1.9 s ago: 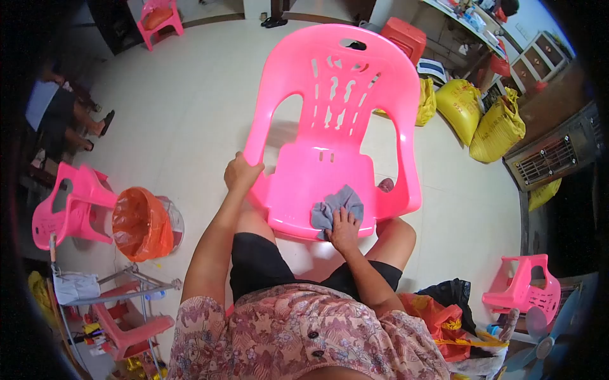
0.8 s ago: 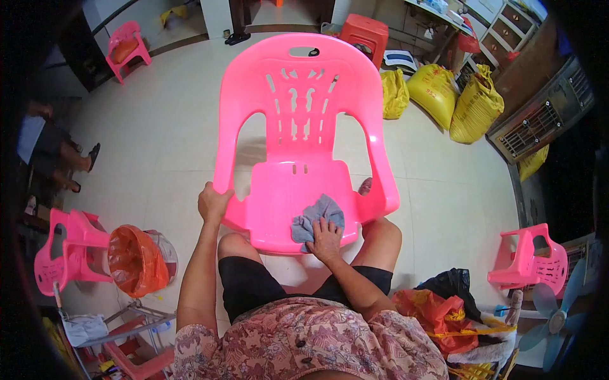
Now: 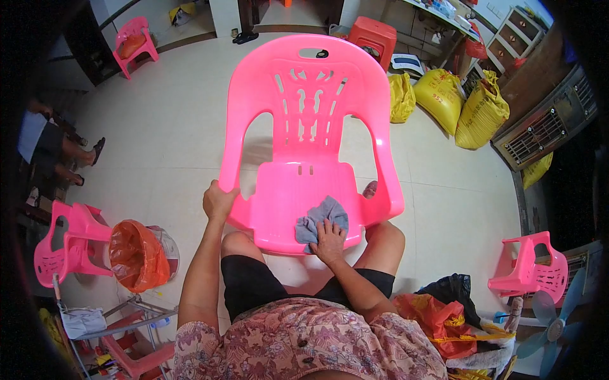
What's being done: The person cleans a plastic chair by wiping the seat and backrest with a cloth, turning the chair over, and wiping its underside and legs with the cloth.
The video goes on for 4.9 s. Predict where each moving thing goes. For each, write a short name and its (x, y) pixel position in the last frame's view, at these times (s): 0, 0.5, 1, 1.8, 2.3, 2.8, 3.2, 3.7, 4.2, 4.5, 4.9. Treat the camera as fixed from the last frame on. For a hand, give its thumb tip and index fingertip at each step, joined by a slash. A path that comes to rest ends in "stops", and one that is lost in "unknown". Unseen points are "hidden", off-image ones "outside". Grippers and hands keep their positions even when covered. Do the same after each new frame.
grey-blue cloth: (321, 218) (321, 219) (322, 219) (322, 219) (322, 219) (322, 219) (292, 223) (274, 174) (324, 162) (279, 163) (284, 177)
right hand: (313, 244)/(320, 222) (313, 244)/(320, 223) (313, 244)/(320, 222) (313, 243)/(321, 222) (313, 243)/(320, 221) (313, 243)/(320, 222) (288, 244)/(288, 223) (271, 192)/(271, 174) (321, 170)/(325, 162) (274, 169)/(280, 160) (283, 172)/(284, 171)

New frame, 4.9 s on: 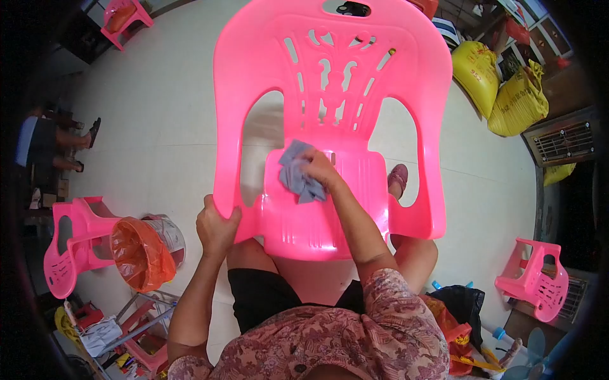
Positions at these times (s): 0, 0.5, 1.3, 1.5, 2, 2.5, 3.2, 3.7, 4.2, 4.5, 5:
pink plastic armchair: (329, 137) (335, 137) (328, 137) (332, 134) (334, 133) (335, 131) (324, 128) (317, 132) (328, 138) (330, 136) (333, 131)
grey-blue cloth: (300, 172) (299, 159) (308, 190) (299, 160) (295, 152) (296, 150) (295, 146) (219, 133) (263, 228) (325, 202) (359, 166)
left hand: (235, 207)/(218, 201) (237, 208)/(218, 200) (236, 205)/(219, 199) (236, 205)/(219, 199) (233, 200)/(217, 194) (233, 201)/(217, 193) (235, 196)/(219, 190) (219, 185)/(216, 193) (214, 183)/(216, 190) (220, 182)/(216, 188) (228, 184)/(214, 189)
right hand: (298, 167)/(299, 163) (305, 142)/(311, 143) (304, 172)/(309, 171) (301, 140)/(308, 143) (299, 133)/(306, 138) (301, 129)/(304, 130) (304, 134)/(309, 131) (228, 128)/(230, 118) (276, 237)/(272, 229) (322, 216)/(328, 184) (348, 173)/(348, 159)

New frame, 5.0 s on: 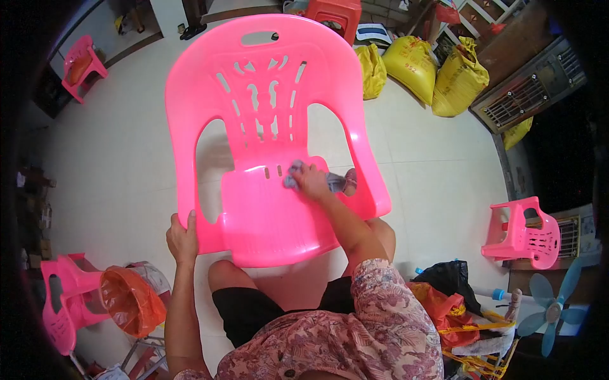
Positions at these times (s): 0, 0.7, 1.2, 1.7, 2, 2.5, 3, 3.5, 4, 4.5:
pink plastic armchair: (271, 150) (268, 149) (267, 152) (269, 145) (270, 151) (279, 159) (279, 162) (273, 174) (265, 180) (263, 175)
grey-blue cloth: (306, 177) (312, 104) (164, 78) (264, 15) (358, 87) (384, 195) (364, 152) (374, 172) (329, 206) (249, 248)
left hand: (192, 211)/(182, 219) (195, 223)/(184, 216) stops
right hand: (297, 185)/(295, 173) (303, 121)/(298, 111) (161, 95)/(155, 86) (276, 21)/(275, 12) (355, 88)/(367, 83) (381, 205)/(393, 198) (355, 160)/(376, 146) (366, 182)/(381, 168) (334, 221)/(331, 196) (255, 267)/(242, 243)

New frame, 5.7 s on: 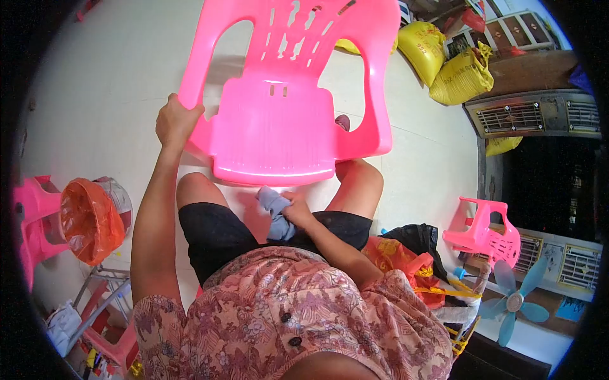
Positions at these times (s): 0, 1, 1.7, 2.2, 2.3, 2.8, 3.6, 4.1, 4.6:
pink plastic armchair: (280, 80) (301, 78) (291, 24) (290, 22) (291, 19) (293, 22) hidden hidden hidden
grey-blue cloth: (277, 212) (382, 121) (378, 101) (376, 99) (376, 101) (375, 99) outside outside outside
left hand: (197, 108)/(181, 103) (195, 119)/(178, 107) (194, 97)/(182, 78) (192, 102)/(175, 85) (194, 96)/(177, 77) (199, 104)/(172, 107) outside/(131, 1) unknown
right hand: (275, 209)/(274, 200) (377, 130)/(393, 123) (367, 107)/(386, 96) (366, 111)/(387, 89) (366, 113)/(387, 92) (368, 106)/(381, 100) outside outside outside

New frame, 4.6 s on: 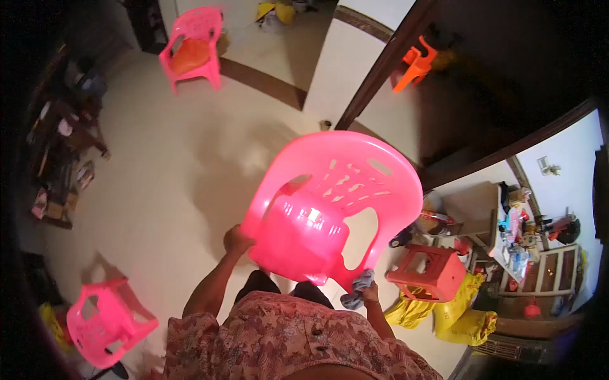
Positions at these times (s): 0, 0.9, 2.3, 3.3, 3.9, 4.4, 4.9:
pink plastic armchair: (325, 205) (334, 107) (316, 94) (319, 112) (356, 145) stops
grey-blue cloth: (359, 289) (356, 166) (340, 133) (330, 212) (279, 281) (295, 327) (320, 379)
left hand: (253, 241)/(245, 232) (279, 120)/(276, 118) (260, 103)/(261, 99) (287, 117)/(290, 110) (365, 173)/(367, 171) (381, 241)/(382, 239) (420, 304)/(421, 303)
right hand: (358, 285)/(362, 274) (354, 163)/(359, 162) (335, 131)/(342, 132) (321, 207)/(329, 215) (278, 277)/(269, 280) (300, 337)/(292, 328) outside/(314, 378)

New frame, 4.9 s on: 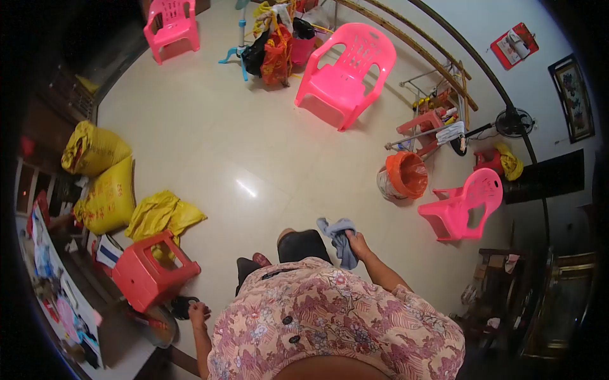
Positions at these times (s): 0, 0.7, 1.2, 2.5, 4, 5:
grey-blue cloth: (339, 238) (298, 115) (234, 83) (186, 26) (169, 24) (151, 34)
left hand: (203, 304)/(202, 304) (168, 174)/(166, 175) (131, 125)/(129, 127) unknown
right hand: (344, 232)/(342, 238) (298, 109)/(303, 117) (230, 81)/(238, 89) (182, 25)/(188, 28) (165, 23)/(165, 28) (145, 34)/(145, 41)

